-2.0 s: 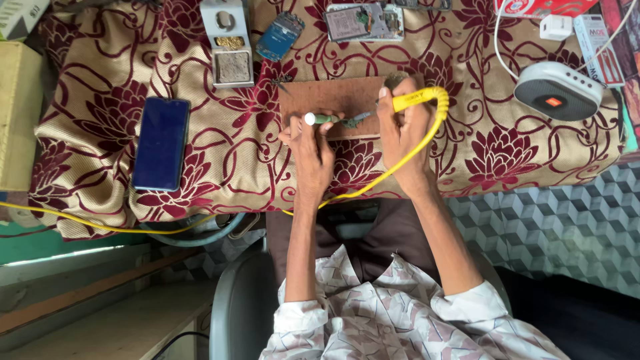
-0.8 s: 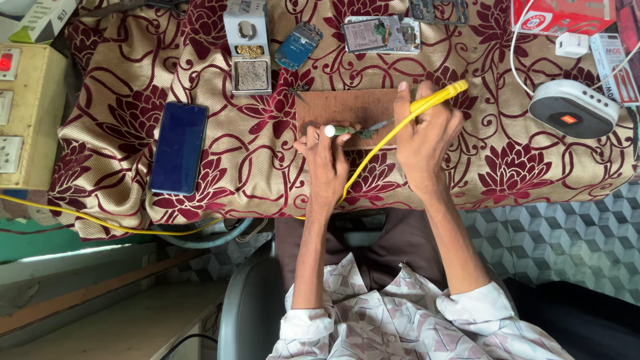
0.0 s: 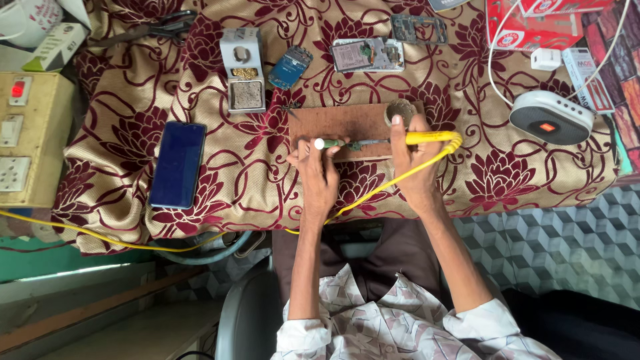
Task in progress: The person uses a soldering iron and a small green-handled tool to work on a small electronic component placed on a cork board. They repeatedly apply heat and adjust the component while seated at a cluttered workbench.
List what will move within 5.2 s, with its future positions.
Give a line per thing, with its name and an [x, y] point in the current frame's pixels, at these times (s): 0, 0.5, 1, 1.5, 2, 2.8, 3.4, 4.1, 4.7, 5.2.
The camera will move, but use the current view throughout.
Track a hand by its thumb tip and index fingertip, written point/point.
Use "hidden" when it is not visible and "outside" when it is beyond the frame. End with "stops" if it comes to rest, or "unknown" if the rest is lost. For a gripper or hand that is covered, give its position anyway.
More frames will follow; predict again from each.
yellow soldering iron: [412, 138] [478, 133] [449, 138] [466, 148] [433, 152] [420, 163] [411, 130] [423, 147] [430, 164] [424, 164]
right hand: [395, 123]/[406, 145] [491, 135]/[486, 137] [444, 140]/[453, 132] [473, 150]/[475, 141] [444, 149]/[434, 146] [428, 160]/[422, 156] [406, 123]/[412, 138] [428, 137]/[431, 143] [442, 157]/[435, 160] [436, 157]/[429, 159]

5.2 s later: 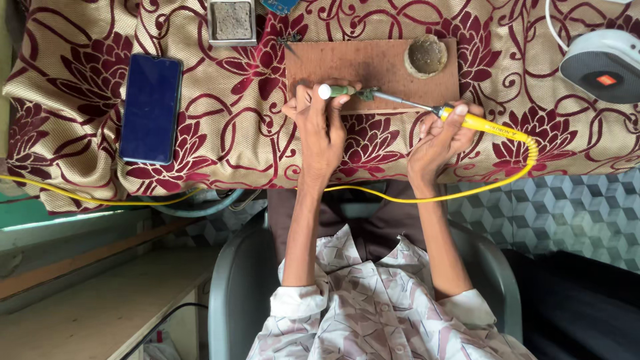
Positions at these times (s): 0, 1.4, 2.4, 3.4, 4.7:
yellow soldering iron: [448, 114] [443, 116] [421, 101] [441, 121] [500, 102]
green-handled screwdriver: [338, 91] [336, 91] [336, 94] [338, 97] [345, 74]
blue smartphone: [151, 109] [151, 109] [151, 109] [151, 109] [138, 106]
left hand: [339, 97]/[345, 91] [335, 99]/[345, 93] [334, 103]/[343, 96] [328, 111]/[346, 86] [156, 111]/[94, 98]
right hand: [465, 107]/[454, 108] [458, 106]/[448, 114] [404, 89]/[407, 106] [433, 107]/[438, 112] [499, 99]/[510, 95]

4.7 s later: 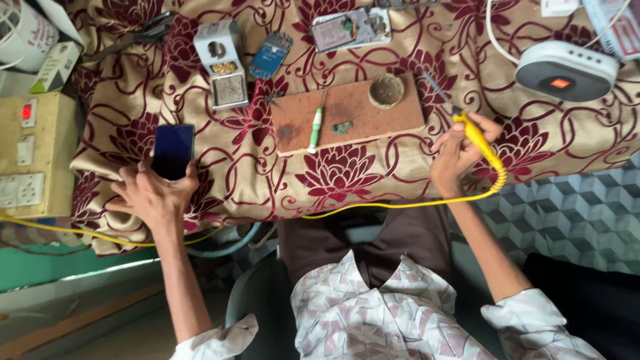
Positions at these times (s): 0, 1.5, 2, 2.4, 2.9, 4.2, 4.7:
yellow soldering iron: [464, 122] [466, 125] [458, 129] [449, 134] [460, 125] [452, 127] [453, 126]
left hand: [186, 165]/[141, 161] [188, 156]/[148, 157] [222, 142]/[195, 128] [296, 153]/[319, 121] [306, 124]/[303, 116] [313, 125]/[320, 125] [306, 125]/[313, 128]
right hand: [461, 120]/[473, 115] [461, 125]/[473, 120] [450, 131]/[463, 124] [445, 134]/[455, 127] [451, 132]/[462, 122] [444, 128]/[458, 120] [444, 129]/[458, 119]

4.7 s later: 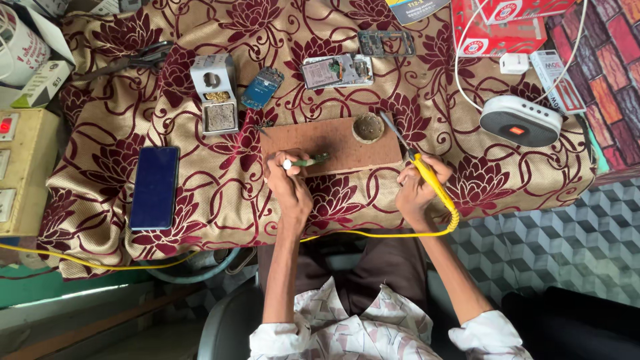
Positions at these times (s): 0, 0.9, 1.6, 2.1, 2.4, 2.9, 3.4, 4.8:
yellow soldering iron: [421, 165] [423, 155] [425, 152] [422, 154] stops
green-handled screwdriver: [301, 163] [283, 160] [280, 161] [279, 162] [283, 157] [278, 165] [292, 166] [304, 168]
left hand: [289, 160]/[295, 163] [266, 165]/[275, 159] [263, 162]/[272, 160] [262, 162]/[272, 159] [268, 160]/[276, 156] [261, 171]/[269, 162] [276, 173]/[285, 166] [290, 171]/[294, 166]
right hand: [414, 167]/[425, 159] [420, 158]/[428, 149] [425, 155]/[432, 146] [421, 161]/[430, 150] [419, 159]/[427, 149] [419, 156]/[428, 149] [418, 158]/[427, 150] [417, 162]/[427, 153]

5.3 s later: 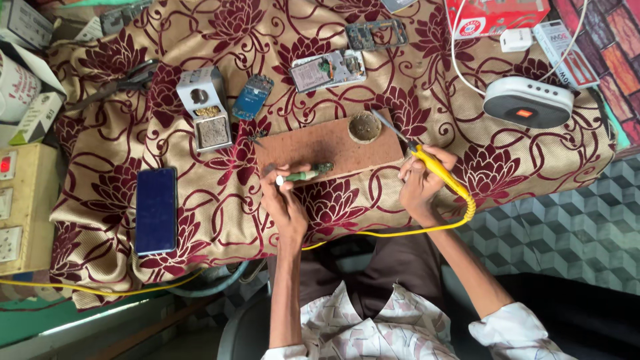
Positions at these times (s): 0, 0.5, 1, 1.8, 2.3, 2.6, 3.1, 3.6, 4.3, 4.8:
yellow soldering iron: [422, 155] [420, 159] [418, 159] [411, 153] [404, 168] [413, 161] [403, 168] [400, 169] stops
green-handled screwdriver: [297, 177] [282, 173] [282, 168] [281, 174] [287, 172] stops
left hand: [283, 181]/[288, 175] [264, 176]/[271, 169] [278, 170]/[263, 150] [274, 176]/[257, 155] [280, 173]/[270, 151] [280, 176]/[263, 150] [285, 188]/[248, 154] [286, 181]/[250, 154] [286, 189]/[250, 152] [287, 193]/[250, 153]
right hand: [417, 162]/[426, 151] [417, 161]/[425, 151] [416, 163]/[423, 153] [409, 158]/[415, 148] [402, 170]/[407, 158] [420, 162]/[410, 157] [416, 159]/[404, 163] [409, 160]/[399, 166] stops

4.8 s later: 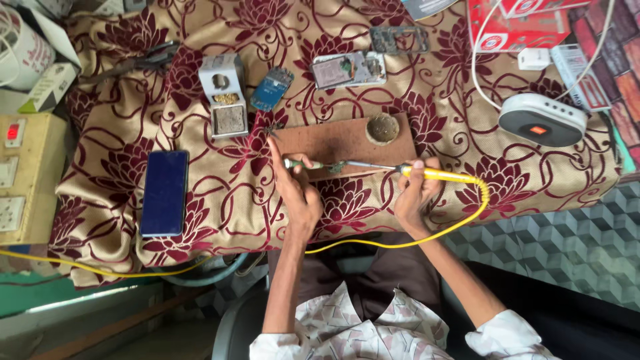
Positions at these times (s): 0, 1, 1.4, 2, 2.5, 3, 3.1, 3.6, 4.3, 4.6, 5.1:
yellow soldering iron: [410, 171] [362, 145] [360, 145] [384, 140] [384, 152] [390, 153] [388, 153] [391, 153] [450, 150] [434, 154] [431, 153]
green-handled screwdriver: [303, 164] [384, 245] [336, 203] [288, 162] [327, 147] [327, 148] [326, 146] [334, 148] [322, 153] [323, 161] [309, 146]
left hand: [300, 182]/[269, 138] [346, 249]/[329, 224] [367, 226]/[363, 198] [278, 159]/[272, 133] [328, 145]/[311, 114] [325, 147]/[306, 116] [326, 149]/[307, 115] [333, 154]/[322, 119] [321, 157]/[303, 135] [321, 161]/[310, 141] [310, 147]/[286, 120]
right hand: [420, 160]/[411, 169] [349, 137]/[357, 149] [345, 140]/[353, 148] [362, 136]/[373, 152] [370, 146]/[380, 160] [372, 146]/[382, 159] [371, 146]/[380, 159] [375, 147]/[381, 158] [458, 152]/[452, 143] [438, 153]/[438, 144] [435, 153]/[436, 146]

